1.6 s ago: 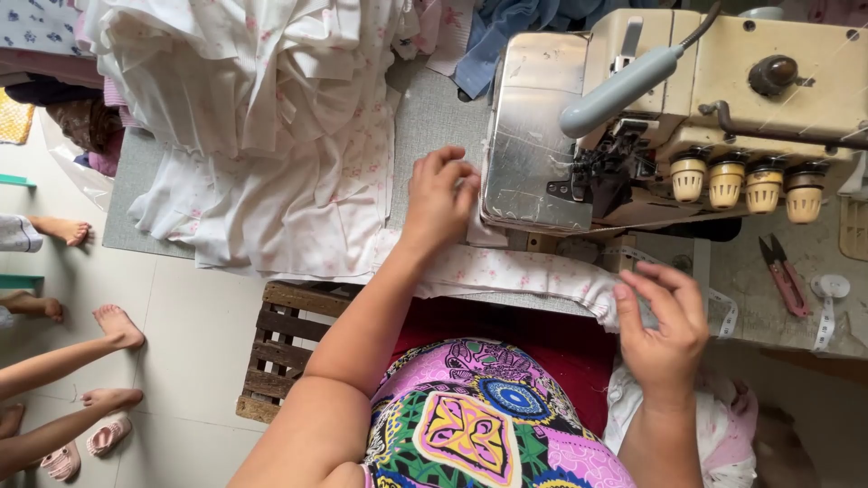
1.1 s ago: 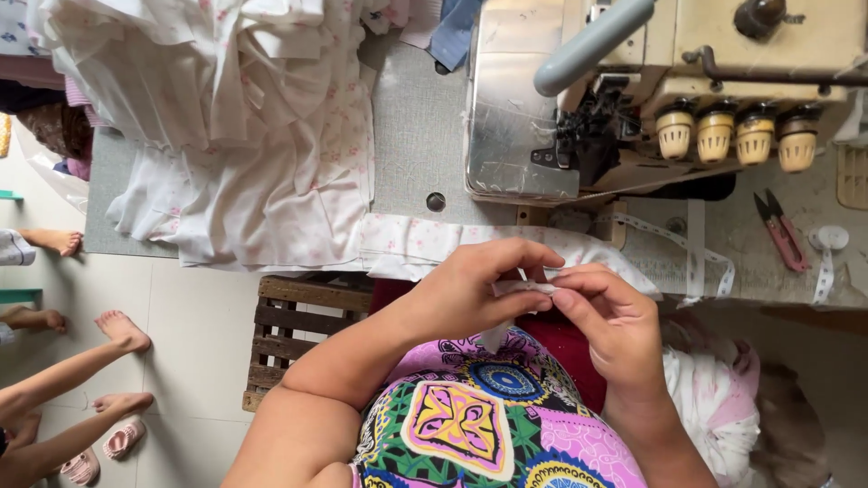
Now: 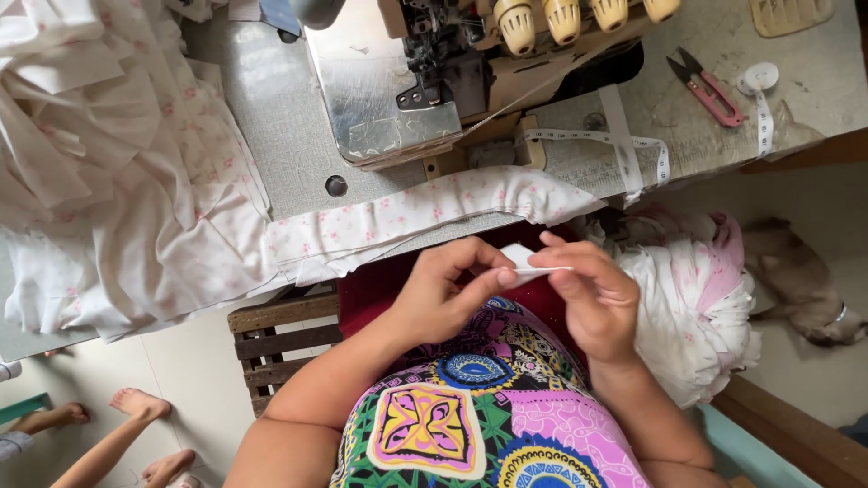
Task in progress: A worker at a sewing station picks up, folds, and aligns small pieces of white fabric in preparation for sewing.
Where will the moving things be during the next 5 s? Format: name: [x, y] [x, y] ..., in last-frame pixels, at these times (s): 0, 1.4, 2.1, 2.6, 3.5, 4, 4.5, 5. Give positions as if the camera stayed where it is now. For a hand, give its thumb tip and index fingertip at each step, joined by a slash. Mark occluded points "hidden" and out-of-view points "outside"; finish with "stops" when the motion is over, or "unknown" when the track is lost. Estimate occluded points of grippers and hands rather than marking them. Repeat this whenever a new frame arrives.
small white ribbed fabric band: [526, 264] [690, 344] [551, 304] [452, 276] [307, 213] [459, 220] [439, 264] [442, 271]
white garment with pink floral print: [665, 298] [616, 333] [375, 375] [288, 151] [269, 165] stops
left hand: [512, 274]/[512, 269] [540, 338]/[553, 323] [276, 337]/[286, 304] [369, 112]/[362, 59] [212, 183]/[211, 184] [445, 296]/[451, 206] [431, 249]/[432, 239] [389, 320]/[400, 273]
right hand: [557, 271]/[545, 265] [660, 344]/[669, 326] [643, 303]/[611, 340] [456, 192]/[466, 190] [409, 219]/[402, 206] [497, 218]/[516, 174] [465, 260]/[453, 243] [522, 248]/[511, 230]

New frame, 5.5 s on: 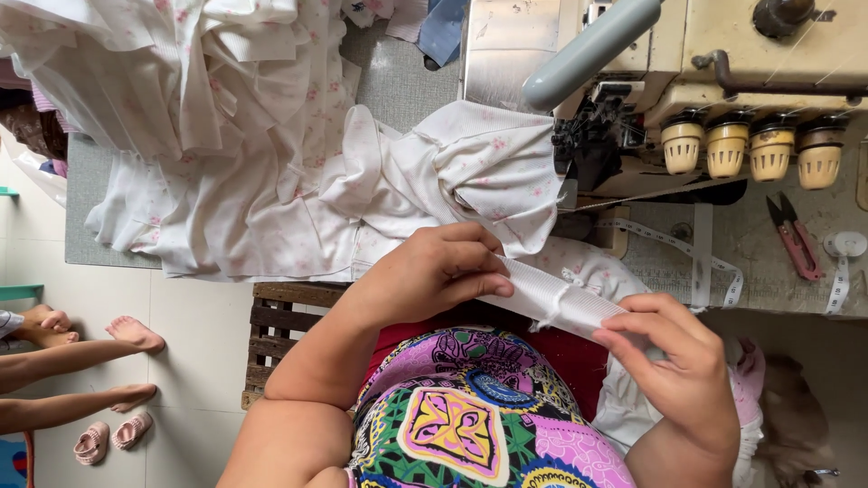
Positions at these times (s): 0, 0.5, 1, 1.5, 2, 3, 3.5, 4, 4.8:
small white ribbed fabric band: [551, 300] [561, 288] [558, 230] [547, 213] [555, 208] [551, 198] [515, 186] [561, 254] [558, 274]
white garment with pink floral print: [450, 179] [450, 179] [450, 179] [472, 232] [456, 210] [452, 207] [431, 207] [431, 160] [431, 160]
left hand: [504, 290]/[502, 284] [512, 262]/[523, 242] [556, 147]/[561, 140] [554, 156]/[558, 147] [547, 146]/[554, 136] [536, 99]/[541, 91] [474, 150]/[486, 150] [514, 307]/[575, 217] [502, 357]/[511, 355]
right hand: [600, 338]/[607, 326] [607, 321]/[615, 309] [576, 254]/[575, 256] [548, 247]/[556, 238] [570, 243]/[628, 192] [562, 222]/[599, 203] [508, 229]/[513, 229] [563, 295]/[581, 293] [528, 374]/[540, 321]

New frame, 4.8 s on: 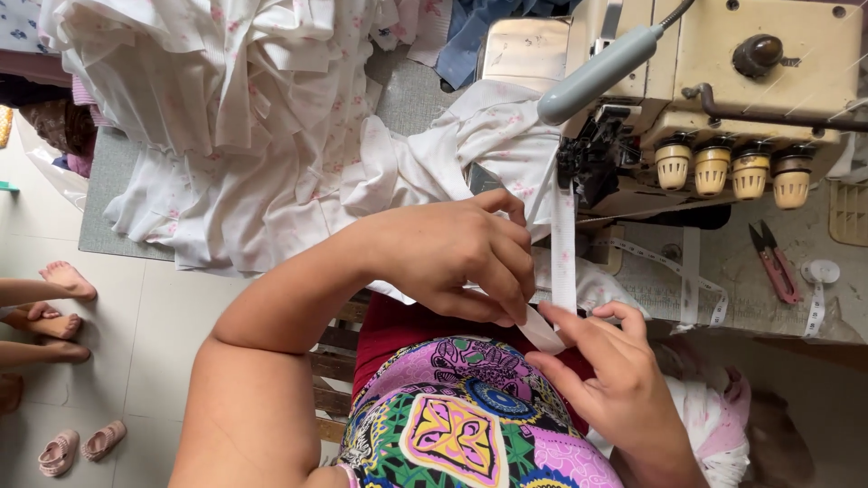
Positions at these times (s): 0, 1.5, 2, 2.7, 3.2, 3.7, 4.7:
small white ribbed fabric band: [562, 264] [579, 251] [547, 237] [535, 255] [503, 265] [543, 249] [556, 248]
white garment with pink floral print: [454, 160] [462, 184] [487, 195] [484, 214] [463, 212] [486, 207] [492, 196]
left hand: [512, 330]/[518, 332] [461, 125]/[456, 123] [484, 345]/[475, 333] [487, 316]/[486, 311] [434, 359]/[444, 354] [449, 292]/[458, 288] [510, 304]/[517, 291]
right hand: [530, 361]/[542, 311] [589, 340]/[591, 328] [534, 285]/[544, 287] [502, 329]/[502, 328] [522, 281]/[509, 268] [525, 327]/[521, 299] [533, 317]/[533, 314]

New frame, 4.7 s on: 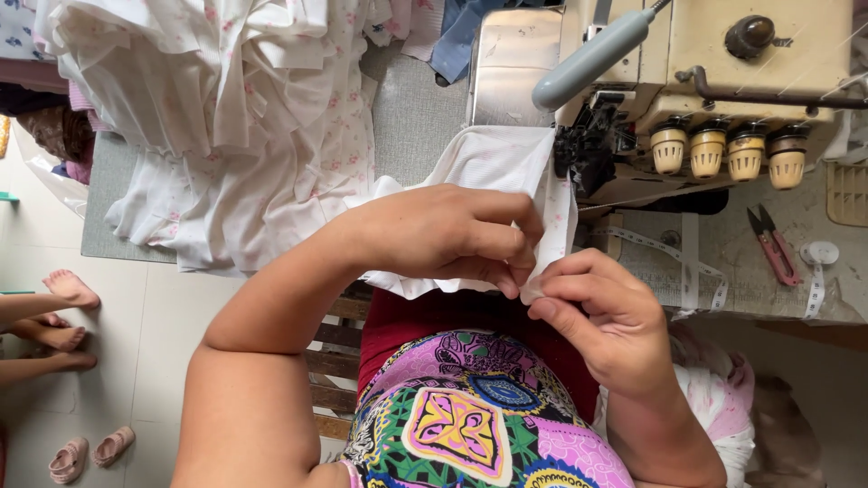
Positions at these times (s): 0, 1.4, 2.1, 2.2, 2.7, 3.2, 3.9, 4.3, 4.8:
small white ribbed fabric band: [556, 233] [512, 252] [549, 246] [553, 240] [557, 235] [548, 243] [559, 241] [536, 222] [510, 240]
white garment with pink floral print: [491, 183] [462, 194] [483, 203] [487, 198] [500, 210] [492, 199] [502, 194] [489, 173] [466, 192]
left hand: [512, 290]/[519, 276] [455, 346]/[464, 335] [508, 253]/[502, 242] [511, 257]/[510, 243] [518, 232]/[509, 220] [509, 331]/[513, 324] [533, 263]/[519, 250] [495, 296]/[481, 279] [476, 346]/[469, 328]
right hand: [535, 303]/[535, 300] [541, 270]/[525, 249] [540, 325]/[545, 318] [545, 323]/[548, 319] [542, 318]/[556, 310] [560, 247]/[576, 224] [566, 276]/[590, 267] [562, 230]/[578, 226] [496, 328]/[504, 311]

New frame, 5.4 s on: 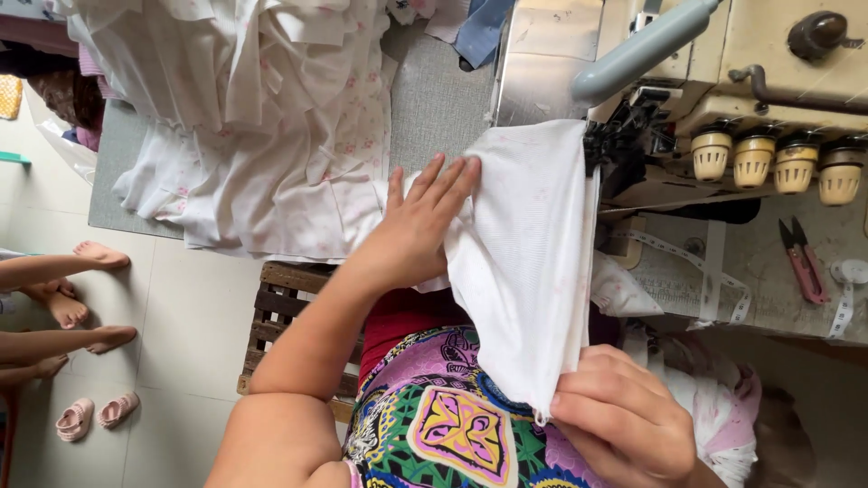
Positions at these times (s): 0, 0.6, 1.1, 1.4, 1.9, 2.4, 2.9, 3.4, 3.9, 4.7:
small white ribbed fabric band: [583, 271] [593, 269] [597, 241] [591, 213] [584, 184] [590, 186] [567, 209] [493, 229] [496, 236] [575, 243]
white garment with pink floral print: [515, 251] [521, 242] [518, 216] [518, 169] [483, 141] [481, 180] [473, 195] [445, 187] [454, 189] [498, 205]
left hand: [457, 249]/[473, 165] [462, 210]/[461, 187] [460, 178]/[454, 151] [469, 115]/[468, 89] [408, 198]/[424, 150] [549, 124]/[555, 113] [405, 178]/[412, 161] [379, 306]/[409, 322] [391, 313]/[419, 339] [522, 227]/[529, 229]
right hand: [555, 420]/[555, 402] [570, 408]/[576, 400] [589, 357]/[590, 347] [581, 288]/[585, 284] [574, 236]/[587, 221] [623, 210]/[605, 199] [612, 196]/[597, 199] [517, 234]/[492, 223] [517, 239]/[505, 244] [566, 375]/[558, 374]

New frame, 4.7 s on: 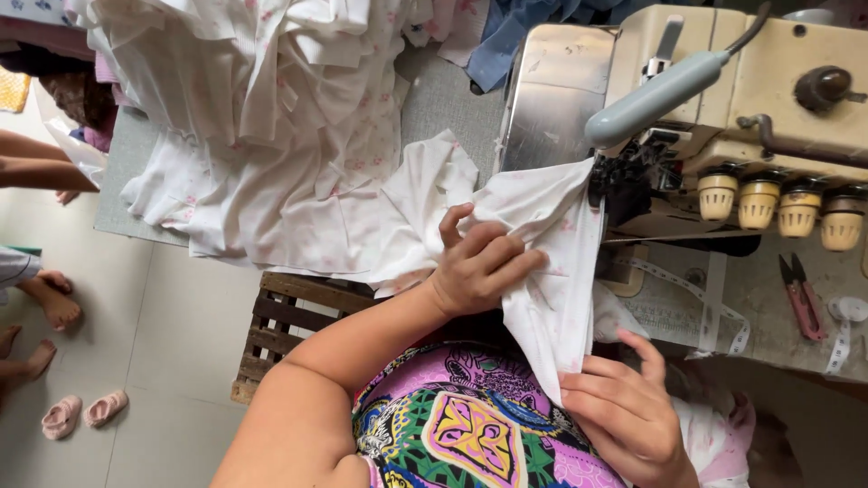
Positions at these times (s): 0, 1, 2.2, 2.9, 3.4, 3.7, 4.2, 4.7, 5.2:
small white ribbed fabric band: [583, 271] [543, 248] [588, 206] [583, 222] [577, 224] [582, 229] [578, 184] [550, 116] [562, 219]
white garment with pink floral print: [509, 230] [476, 209] [516, 176] [497, 204] [492, 206] [494, 198] [492, 179] [488, 144] [510, 253]
left hand: [531, 253]/[538, 256] [501, 388]/[469, 357] [546, 170]/[578, 149] [541, 261]/[548, 255] [589, 332]/[555, 305] [548, 256]/[560, 238] [562, 221]/[566, 205] [507, 165]/[511, 152] [522, 287]/[482, 263]
right hand: [572, 403]/[563, 401] [539, 300]/[536, 286] [592, 248]/[583, 248] [590, 273]/[580, 268] [585, 284]/[572, 264] [579, 290]/[574, 286] [585, 245]/[580, 247] [577, 275]/[576, 276] [616, 246]/[619, 247]

